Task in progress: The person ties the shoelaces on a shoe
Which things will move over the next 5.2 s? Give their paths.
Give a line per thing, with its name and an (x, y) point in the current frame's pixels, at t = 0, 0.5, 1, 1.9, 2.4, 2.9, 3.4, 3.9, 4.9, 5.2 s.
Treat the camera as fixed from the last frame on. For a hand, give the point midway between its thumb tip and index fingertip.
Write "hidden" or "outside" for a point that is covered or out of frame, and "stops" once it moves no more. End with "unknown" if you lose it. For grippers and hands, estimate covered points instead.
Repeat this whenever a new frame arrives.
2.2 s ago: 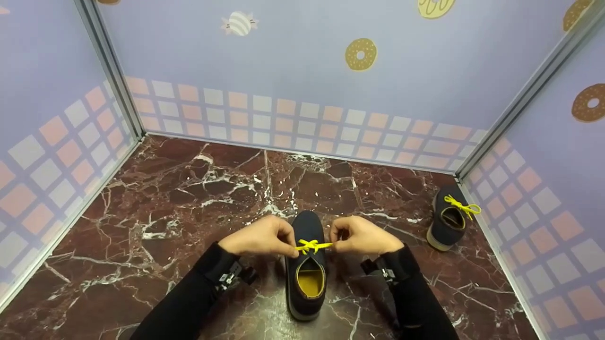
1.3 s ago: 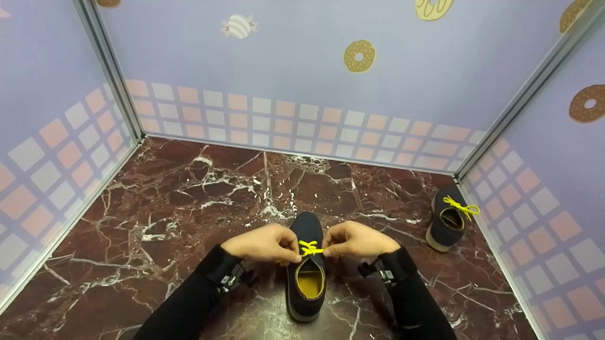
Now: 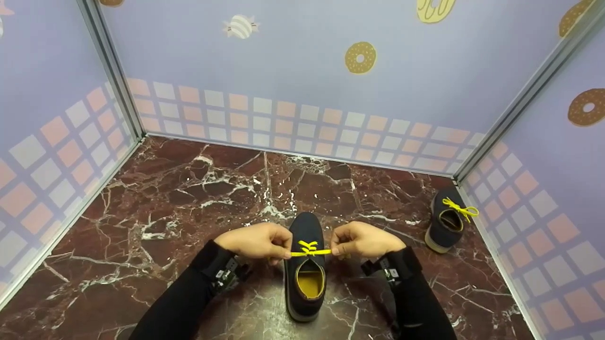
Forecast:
left hand: (283, 255) (281, 254) (275, 246) (276, 235) (284, 253) (284, 243) (295, 224) stops
right hand: (331, 250) (332, 250) (334, 247) (337, 241) (335, 242) (335, 242) (335, 241) (334, 241) (333, 238) (327, 230)

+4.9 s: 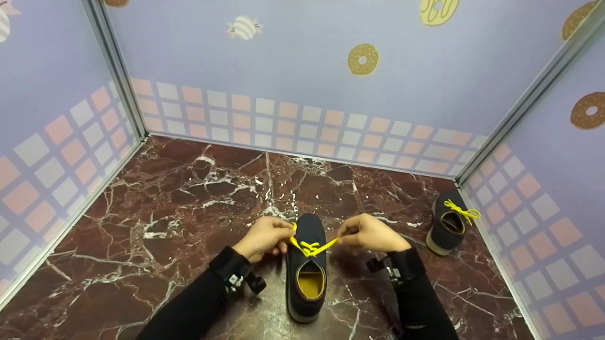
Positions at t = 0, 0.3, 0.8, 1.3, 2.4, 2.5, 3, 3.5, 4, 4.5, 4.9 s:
yellow shoelace: (310, 249) (310, 249) (310, 249) (311, 249) (308, 244) (308, 245) (302, 242) stops
right hand: (334, 239) (329, 230) (326, 224) (328, 219) (317, 225) (316, 227) (306, 246) (304, 251) (301, 252) stops

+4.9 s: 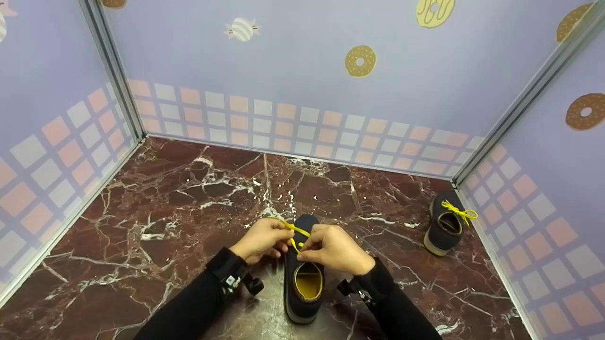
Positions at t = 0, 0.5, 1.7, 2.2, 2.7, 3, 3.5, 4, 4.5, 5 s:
left hand: (290, 231) (290, 233) (286, 228) (280, 229) (273, 231) (269, 239) (259, 251) (263, 256) (274, 256) (281, 243)

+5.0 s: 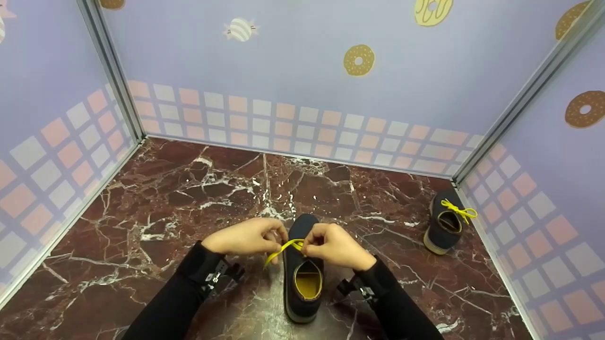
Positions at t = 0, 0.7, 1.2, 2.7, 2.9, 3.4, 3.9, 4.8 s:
yellow shoelace: (292, 245) (292, 245) (292, 250) (302, 255) (302, 255) (298, 258) (299, 258) (304, 260)
left hand: (281, 242) (276, 250) (279, 261) (298, 267) (298, 267) (288, 251) (291, 258) (298, 266)

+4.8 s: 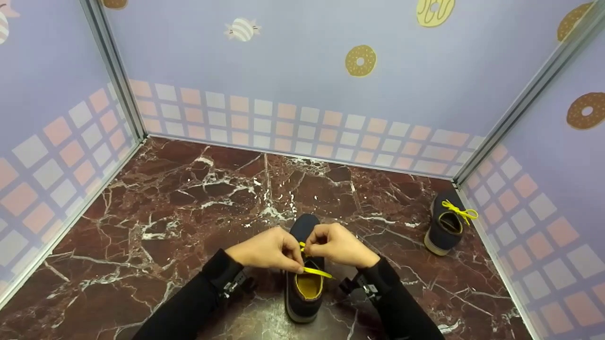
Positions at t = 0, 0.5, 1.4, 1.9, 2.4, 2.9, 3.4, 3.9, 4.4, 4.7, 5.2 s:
left hand: (299, 266) (297, 259) (290, 245) (290, 246) (291, 246) (295, 248) (296, 250) (297, 250) (298, 251) stops
right hand: (303, 247) (303, 247) (302, 249) (301, 250) (302, 250) (302, 250) (305, 248) (310, 261) (306, 265) (308, 265) (318, 262)

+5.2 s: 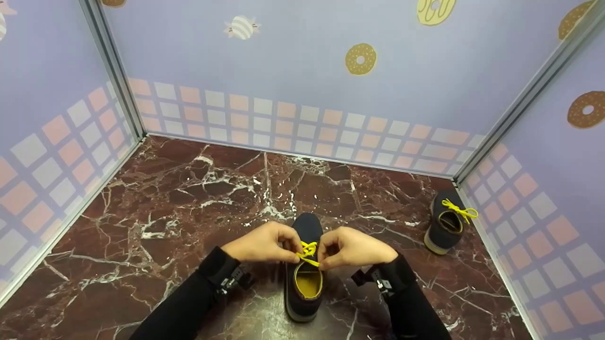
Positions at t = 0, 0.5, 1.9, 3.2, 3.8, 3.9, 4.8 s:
right hand: (318, 261) (323, 256) (317, 245) (314, 243) stops

